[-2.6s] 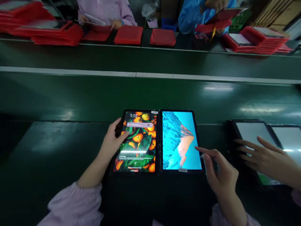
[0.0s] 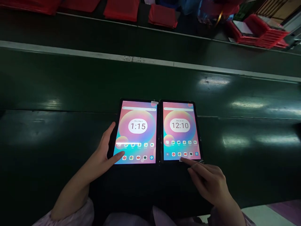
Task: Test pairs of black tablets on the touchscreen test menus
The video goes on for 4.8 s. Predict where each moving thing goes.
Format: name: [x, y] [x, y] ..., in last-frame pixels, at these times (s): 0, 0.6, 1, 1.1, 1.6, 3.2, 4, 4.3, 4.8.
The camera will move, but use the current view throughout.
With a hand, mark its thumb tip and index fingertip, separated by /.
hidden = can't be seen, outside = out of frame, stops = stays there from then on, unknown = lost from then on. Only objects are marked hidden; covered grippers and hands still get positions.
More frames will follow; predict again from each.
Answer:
left hand: [124, 146]/[110, 122] [119, 150]/[110, 122] [119, 150]/[110, 121] [119, 151]/[111, 122] [119, 150]/[111, 124] [118, 150]/[109, 123] [116, 153]/[109, 125] [118, 152]/[110, 124] [118, 151]/[112, 125]
right hand: [189, 164]/[185, 174] [183, 161]/[172, 163] [181, 159]/[179, 172] [182, 159]/[179, 172] [184, 157]/[182, 172] [194, 126]/[186, 128] [197, 128]/[187, 129] [193, 128]/[185, 125] [193, 127]/[186, 137]

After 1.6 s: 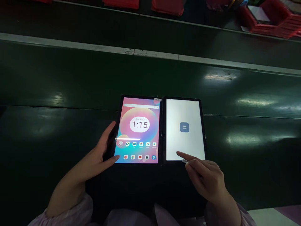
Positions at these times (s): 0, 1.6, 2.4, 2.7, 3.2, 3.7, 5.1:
left hand: [121, 149]/[113, 122] [119, 149]/[110, 120] [118, 152]/[111, 122] [120, 150]/[111, 121] [120, 149]/[114, 122] [117, 154]/[117, 122] [115, 120]/[116, 112]
right hand: [188, 160]/[186, 174] [200, 126]/[190, 127] [204, 128]/[192, 129] [199, 128]/[190, 124] [199, 128]/[191, 138] [171, 135]/[161, 131] [153, 125]/[148, 125]

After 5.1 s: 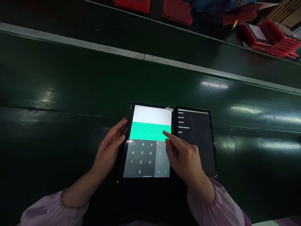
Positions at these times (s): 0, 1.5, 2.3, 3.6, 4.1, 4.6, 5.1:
left hand: [126, 131]/[125, 120] [128, 131]/[129, 118] [133, 112]/[135, 99] [133, 111]/[135, 99] [133, 112]/[134, 99] [136, 139]/[129, 112] [131, 140]/[130, 113]
right hand: [167, 138]/[159, 136] [186, 131]/[177, 127] [194, 137]/[182, 136] [162, 138]/[157, 136] [168, 137]/[162, 134] [150, 151]/[145, 152] [165, 137]/[158, 138]

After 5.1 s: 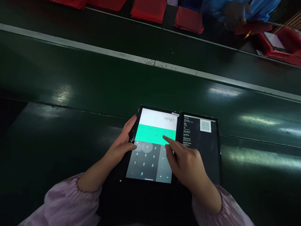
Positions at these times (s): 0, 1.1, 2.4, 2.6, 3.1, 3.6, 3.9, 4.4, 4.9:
left hand: [136, 142]/[137, 116] [139, 117]/[142, 103] [141, 118]/[142, 104] [140, 119]/[142, 104] [147, 122]/[140, 103] [140, 115]/[142, 102] [142, 115]/[142, 102] [139, 122]/[138, 109] [136, 127]/[133, 113]
right hand: [169, 142]/[162, 143] [191, 146]/[179, 141] [194, 143]/[183, 141] [189, 146]/[180, 147] [210, 137]/[200, 144] [209, 129]/[198, 128] [215, 133]/[205, 140] [204, 141]/[195, 143] [238, 145]/[226, 143]

